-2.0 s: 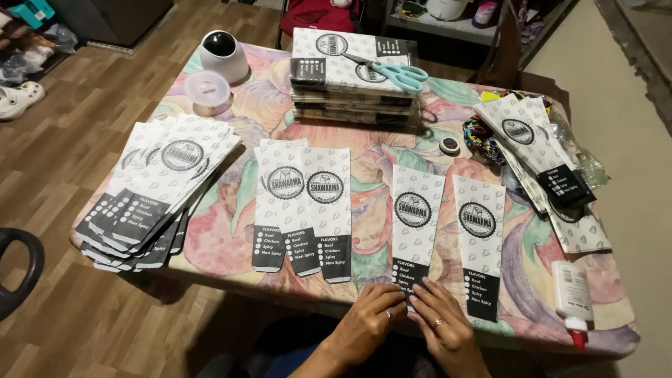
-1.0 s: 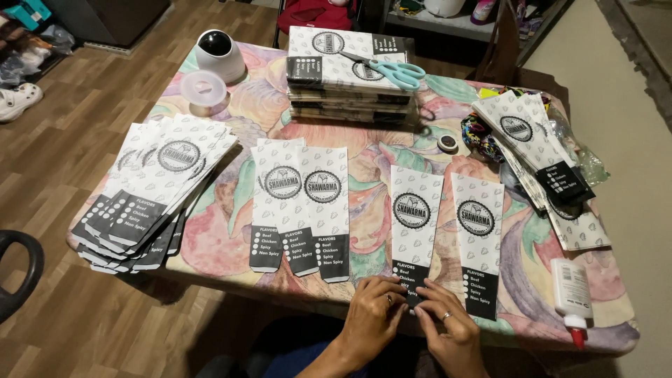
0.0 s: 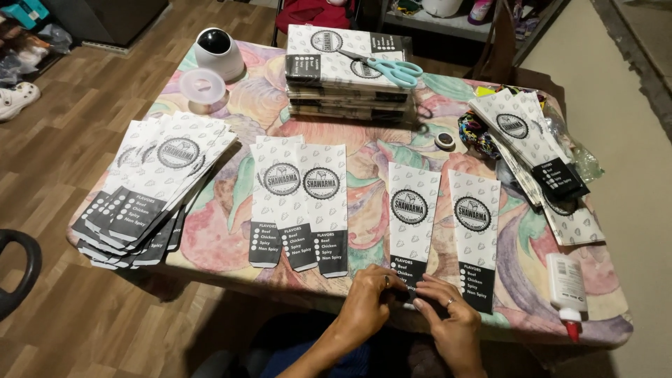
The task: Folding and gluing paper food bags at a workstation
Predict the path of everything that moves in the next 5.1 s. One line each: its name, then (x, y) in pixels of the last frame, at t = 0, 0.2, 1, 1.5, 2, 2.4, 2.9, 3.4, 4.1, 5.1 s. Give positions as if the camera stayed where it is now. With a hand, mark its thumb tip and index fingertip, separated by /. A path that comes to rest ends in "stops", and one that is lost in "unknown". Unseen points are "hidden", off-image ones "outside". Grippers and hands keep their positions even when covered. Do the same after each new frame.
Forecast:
white and black shawarma paper bag: (475, 237) (475, 237) (475, 237) (477, 238) (481, 239) (486, 241) (487, 239) (484, 233) (498, 238) (496, 239)
white and black shawarma paper bag: (411, 230) (411, 230) (412, 231) (415, 230) (425, 232) (429, 233) (428, 232) (434, 228) (447, 230) (447, 230)
white and black shawarma paper bag: (326, 207) (326, 207) (326, 207) (326, 207) (326, 207) (326, 207) (326, 207) (326, 207) (333, 200) (381, 212)
left hand: (383, 297)/(406, 288) (402, 299)/(408, 287) (409, 305)/(409, 285) (415, 302)/(419, 273) (429, 303)/(428, 278) (434, 305)/(433, 279) (431, 305)/(433, 282) (441, 300)/(441, 279) (385, 275)/(390, 245) (383, 296)/(383, 280)
right hand: (415, 299)/(415, 292) (415, 300)/(416, 293) (418, 301)/(416, 294) (468, 307)/(473, 287) (475, 304)/(482, 285) (481, 304)/(488, 289) (500, 304)/(502, 291) (489, 299)/(491, 283) (499, 300)/(508, 284) (380, 293)/(384, 277)

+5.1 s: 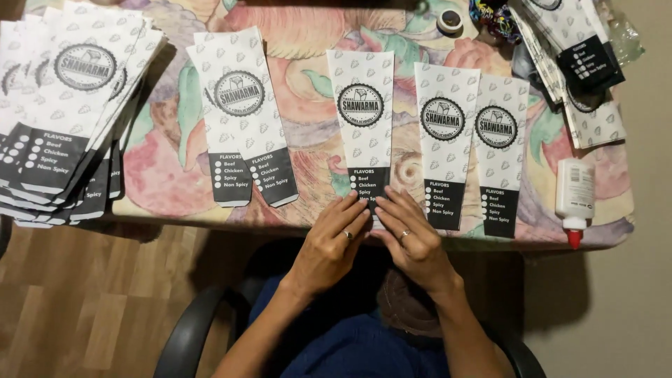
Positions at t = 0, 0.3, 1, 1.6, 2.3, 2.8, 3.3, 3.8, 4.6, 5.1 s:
white and black shawarma paper bag: (444, 145) (444, 145) (444, 145) (444, 145) (450, 145) (455, 153) (455, 142) stops
white and black shawarma paper bag: (364, 132) (374, 136) (377, 141) (376, 141) (383, 142) (402, 149) (407, 135) (409, 135) stops
white and black shawarma paper bag: (250, 119) (250, 119) (250, 119) (250, 119) (250, 119) (250, 119) (250, 119) (250, 119) (250, 119) (259, 108)
left hand: (371, 229)/(370, 213) (365, 228)/(366, 219) (362, 212)/(370, 215) (366, 212)/(374, 203) (373, 219)/(379, 193) (388, 228)/(399, 201) (399, 218)/(404, 197) (403, 212)/(411, 199) (413, 224)/(419, 201) (304, 187)/(305, 152)
right hand: (368, 227)/(372, 209) (379, 230)/(379, 219) (389, 219)/(387, 218) (387, 217)/(384, 214) (438, 214)/(441, 201) (446, 224)/(448, 211) (444, 213)/(448, 201) (453, 213)/(456, 201) (445, 218)/(453, 200) (402, 215)/(400, 200)

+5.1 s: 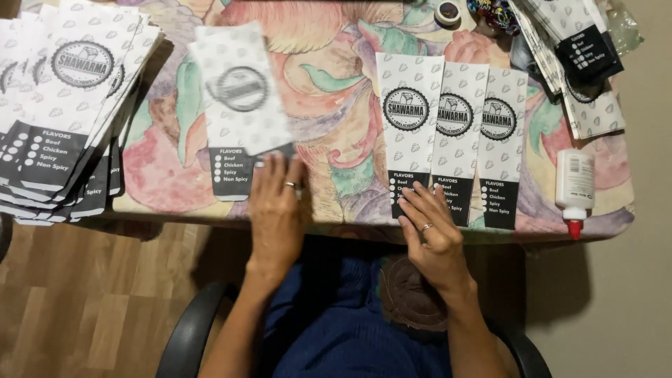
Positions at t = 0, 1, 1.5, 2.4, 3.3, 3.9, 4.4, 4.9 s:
white and black shawarma paper bag: (252, 112) (347, 130) (330, 132) hidden (365, 132) stops
white and black shawarma paper bag: (222, 121) (322, 130) (304, 133) (316, 129) (300, 127) stops
left hand: (300, 191)/(299, 156) (301, 179)/(319, 141) (316, 180)/(306, 149) (315, 177)/(300, 155) (356, 220)/(358, 213) (360, 210)/(358, 211) (356, 213)/(355, 208) (356, 214)/(373, 203)
right hand: (398, 217)/(397, 203) (344, 220)/(341, 209) (340, 222)/(330, 206) unknown

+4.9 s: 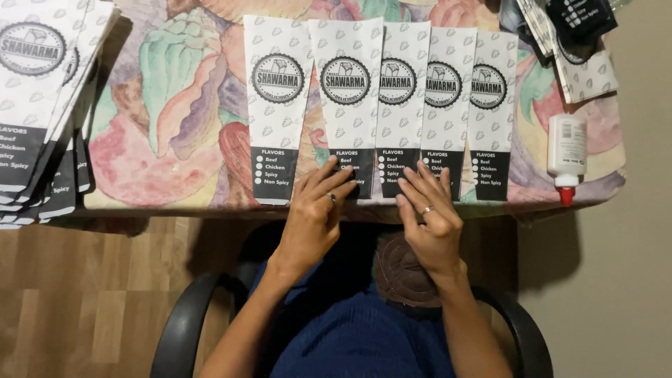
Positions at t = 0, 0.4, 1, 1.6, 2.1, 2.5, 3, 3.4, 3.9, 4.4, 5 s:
white and black shawarma paper bag: (349, 108) (356, 108) (361, 108) (363, 110) stops
white and black shawarma paper bag: (276, 107) (276, 107) (276, 107) (279, 109) (300, 111) (299, 111) (302, 112) (302, 110) (313, 116) (307, 120) (307, 120)
white and black shawarma paper bag: (18, 82) (18, 82) (18, 82) (18, 82) (18, 82) (18, 82) (18, 82) (18, 82) (18, 82) (27, 92) (237, 112)
bunch of shawarma paper bags: hidden hidden hidden hidden hidden hidden hidden hidden hidden (17, 104) (174, 110)
left hand: (341, 197)/(358, 184) (348, 201)/(367, 186) (352, 199)/(371, 184) (286, 193)/(296, 169) (318, 195)/(315, 178) (301, 206)/(299, 195) (301, 196)/(299, 192) (294, 191)/(305, 177) (325, 200)/(329, 177) (34, 139)/(3, 98) (246, 158)/(221, 119)
right hand: (398, 196)/(398, 180) (435, 191)/(439, 172) (400, 195)/(399, 176) (362, 200)/(360, 186) (361, 200)/(355, 185) (302, 209)/(305, 198) (313, 196)/(319, 196) (322, 194)/(316, 185) (353, 200)/(353, 180) (323, 209)/(319, 186) (321, 211)/(317, 186)

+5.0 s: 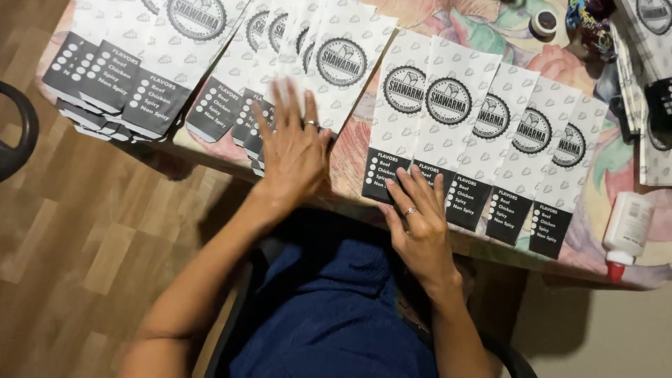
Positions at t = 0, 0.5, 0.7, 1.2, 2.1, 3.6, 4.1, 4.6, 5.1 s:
white and black shawarma paper bag: (330, 90) (355, 96) (354, 95) (358, 95) (354, 96) (358, 101) stops
bunch of shawarma paper bags: (275, 71) (289, 80) (287, 78) (285, 78) (285, 78) (288, 78) (291, 76) (232, 41) (170, 43)
white and black shawarma paper bag: hidden (323, 88) (321, 87) (321, 87) (321, 87) (325, 87) (324, 87) (250, 33) (204, 40)
left hand: (325, 135)/(315, 92) (366, 151)/(365, 119) (346, 156)/(342, 141) (333, 187)/(333, 173) (321, 171)/(330, 171) (309, 122)/(231, 53) (301, 122)/(239, 74) (228, 70)/(185, 25) (225, 100)/(216, 60)
right hand: (379, 205)/(386, 181) (380, 204)/(387, 181) (379, 204)/(388, 182) (332, 192)/(340, 178) (347, 185)/(345, 178) (333, 188)/(332, 170) stops

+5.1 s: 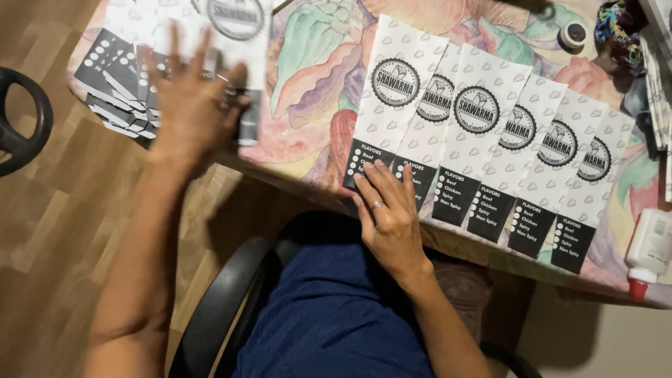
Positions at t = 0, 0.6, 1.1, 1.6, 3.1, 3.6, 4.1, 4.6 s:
bunch of shawarma paper bags: (205, 47) (177, 47) stops
white and black shawarma paper bag: (235, 44) (328, 90) (347, 94) stops
white and black shawarma paper bag: hidden (216, 37) (216, 37) (216, 37) (211, 43) (290, 63) (301, 76) (299, 80)
left hand: (253, 105)/(245, 64) (325, 141)/(339, 119) (348, 144)/(355, 121) (313, 181)/(313, 174) (197, 95)/(211, 76) (291, 143)/(296, 134) (285, 160)/(291, 144) (268, 167)/(270, 160)
right hand: (356, 196)/(356, 178) (355, 196)/(362, 177) (357, 196)/(366, 178) (320, 187)/(329, 180) (335, 180)/(333, 177) (333, 180)/(327, 170) (331, 178)/(325, 166) (277, 172)/(285, 166)

